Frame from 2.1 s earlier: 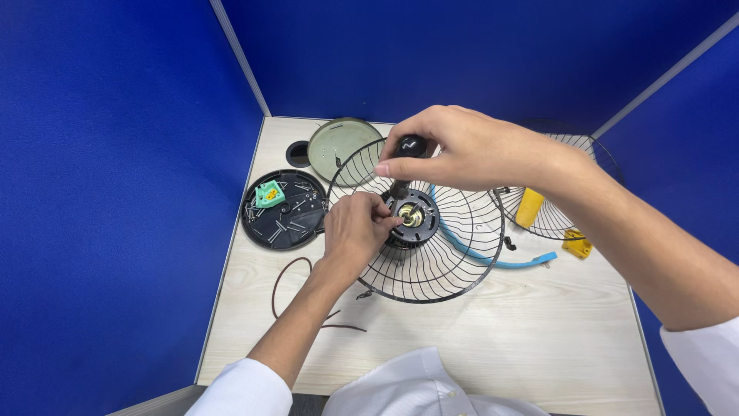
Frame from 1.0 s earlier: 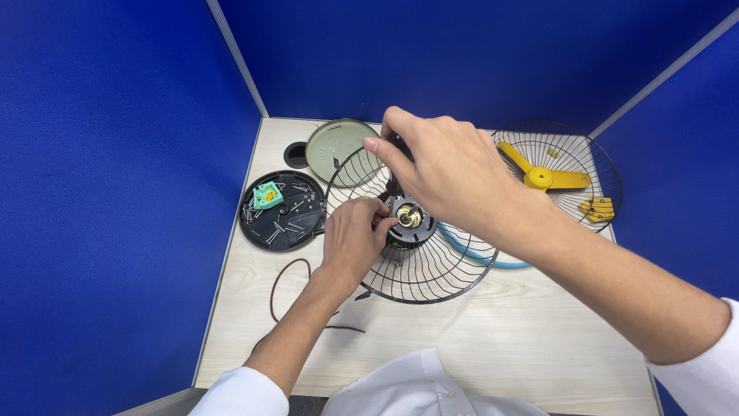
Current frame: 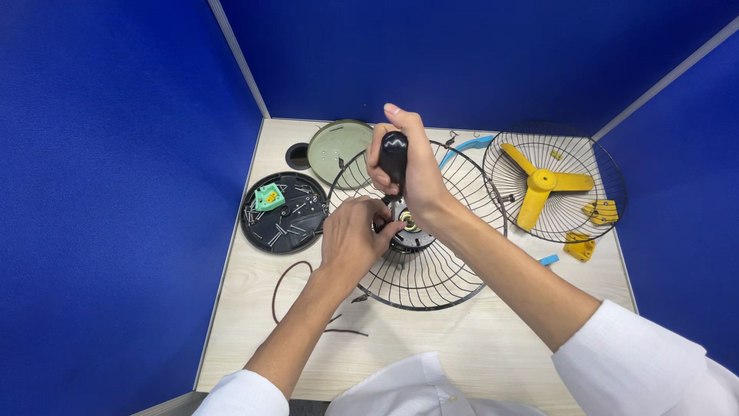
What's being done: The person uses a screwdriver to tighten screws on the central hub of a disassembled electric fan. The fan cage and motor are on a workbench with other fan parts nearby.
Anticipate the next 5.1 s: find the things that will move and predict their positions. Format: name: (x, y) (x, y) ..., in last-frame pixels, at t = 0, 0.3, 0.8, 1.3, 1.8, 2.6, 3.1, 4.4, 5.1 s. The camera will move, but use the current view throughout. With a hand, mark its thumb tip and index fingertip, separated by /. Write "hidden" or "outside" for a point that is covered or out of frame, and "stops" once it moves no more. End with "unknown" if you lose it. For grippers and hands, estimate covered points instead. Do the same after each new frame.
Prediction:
black-handled screwdriver: (394, 165) (425, 158) (414, 155) (410, 187) (397, 165) (376, 195) (397, 189) (393, 190) (398, 180)
right hand: (397, 107)/(383, 162) (454, 93)/(416, 163) (397, 123)/(393, 148) (400, 162)/(409, 177) (353, 152)/(388, 160) (371, 200)/(368, 176) (380, 159)/(416, 167) (409, 180)/(360, 150) (406, 101)/(398, 160)

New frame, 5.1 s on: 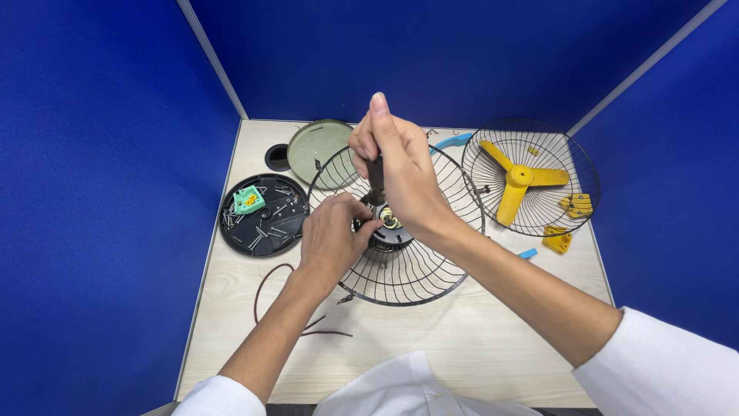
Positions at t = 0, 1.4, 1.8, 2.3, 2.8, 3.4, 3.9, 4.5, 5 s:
black-handled screwdriver: (375, 176) (381, 188) (383, 173) (374, 166) (416, 161) (382, 192) (365, 164) (376, 165) (379, 187)
right hand: (380, 97)/(375, 156) (371, 175)/(417, 167) (389, 177)/(383, 156) (353, 172)/(353, 139) (455, 132)/(410, 135) (369, 162)/(368, 189) (348, 167)/(391, 169) (354, 187)/(371, 154) (375, 162)/(392, 159)

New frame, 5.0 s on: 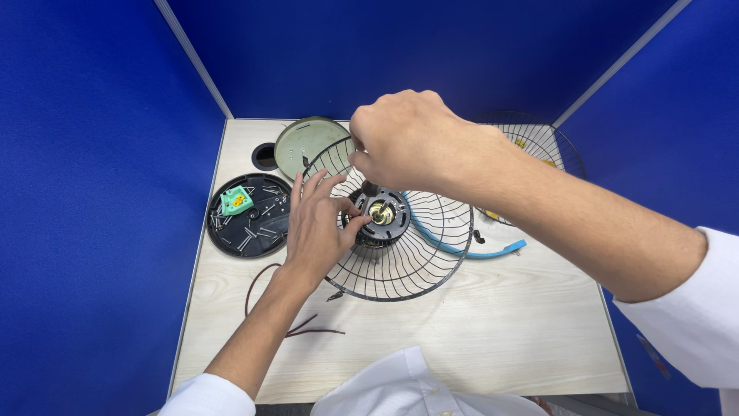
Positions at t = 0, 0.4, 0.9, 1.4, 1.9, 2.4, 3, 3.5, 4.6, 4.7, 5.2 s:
black-handled screwdriver: (367, 183) (378, 175) (368, 153) (381, 189) (360, 162) (368, 189) (346, 151) (363, 161) (376, 180) (375, 187) (369, 195)
left hand: (367, 221)/(357, 216) (368, 224)/(361, 216) (372, 223)/(359, 218) (373, 226)/(369, 215) (370, 219)/(365, 203) (372, 218)/(363, 207) (376, 219)/(368, 210) (370, 223)/(366, 196) (374, 224)/(365, 215) (373, 224)/(363, 216) (371, 223)/(369, 212)
right hand: (363, 158)/(380, 153) (397, 163)/(386, 145) (326, 150)/(320, 132) (349, 135)/(378, 185) (323, 171)/(367, 143) (380, 170)/(380, 150) (324, 156)/(327, 133) (348, 161)/(341, 154) (351, 155)/(404, 173) (351, 161)/(401, 172) (380, 187)/(387, 173)

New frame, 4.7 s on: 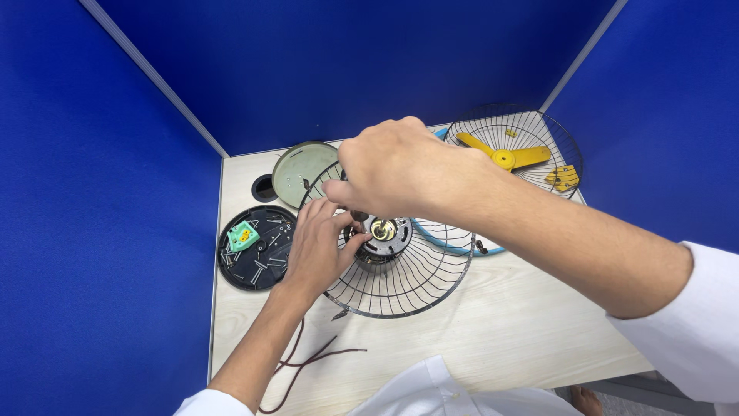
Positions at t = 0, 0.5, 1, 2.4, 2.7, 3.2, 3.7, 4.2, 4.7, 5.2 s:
black-handled screwdriver: (356, 205) (351, 212) (346, 220) (357, 198) (356, 183) (358, 208) (355, 213) (300, 194) (335, 185) (364, 178)
right hand: (328, 184)/(378, 187) (361, 204)/(365, 189) (311, 195)/(348, 172) (362, 189)/(353, 182) (318, 186)/(347, 167) (345, 198)/(381, 185) (364, 187)/(364, 191) (307, 215)/(321, 154) (333, 205)/(336, 194) (363, 193)/(353, 195)

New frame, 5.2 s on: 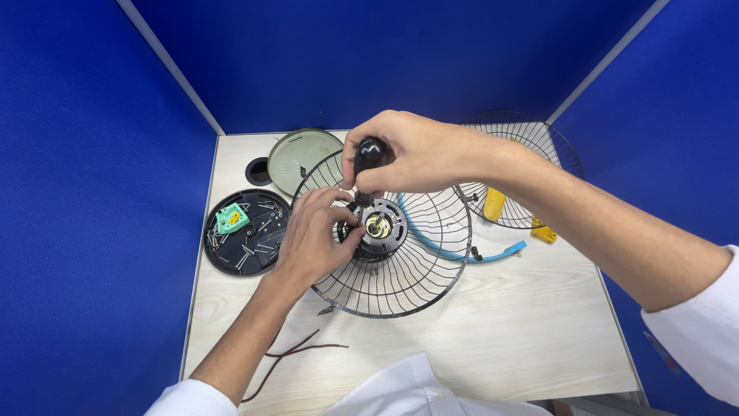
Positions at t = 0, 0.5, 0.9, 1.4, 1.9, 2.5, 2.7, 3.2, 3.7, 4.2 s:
black-handled screwdriver: (368, 169) (372, 164) (391, 174) (375, 171) (361, 200) (365, 188) (365, 179) (364, 182) (360, 197) (352, 179)
right hand: (366, 184)/(355, 185) (336, 157)/(355, 175) (390, 193)/(385, 171) (354, 173)/(373, 166) (368, 199)/(350, 195) (323, 192)/(345, 179) (330, 176)/(346, 153) (354, 191)/(374, 176) (374, 180)/(373, 176) (354, 209)/(342, 177)

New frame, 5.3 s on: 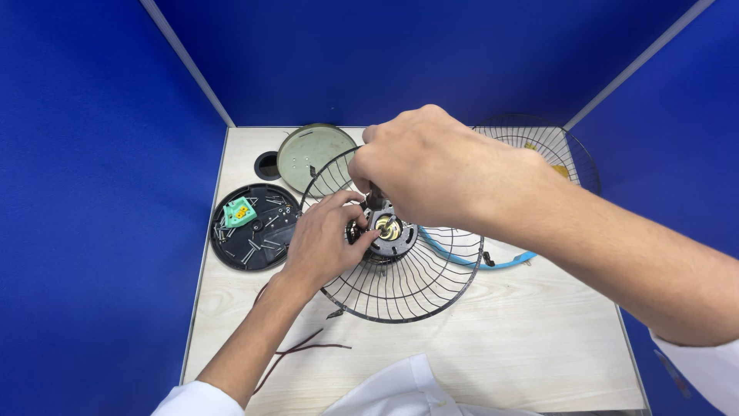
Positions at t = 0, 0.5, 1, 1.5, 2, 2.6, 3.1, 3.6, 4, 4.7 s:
black-handled screwdriver: (374, 196) (378, 180) (377, 175) (380, 195) (366, 168) (368, 177) (380, 193) (366, 206) (384, 183) (374, 187)
left hand: (374, 236)/(361, 234) (370, 237)/(354, 236) (371, 236)/(355, 235) (368, 236)/(362, 231) (372, 234)/(361, 228) (374, 236)/(360, 231) (375, 240)/(361, 235) (377, 236)/(366, 229) (374, 236)/(362, 231) (311, 237)/(292, 223)
right hand: (397, 185)/(377, 181) (357, 204)/(374, 162) (357, 169)/(378, 161) (391, 210)/(379, 204) (334, 149)/(356, 143) (372, 166)/(356, 149) (383, 159)/(374, 196) (349, 175)/(358, 216) (372, 172)/(413, 169) (377, 186)/(388, 165)

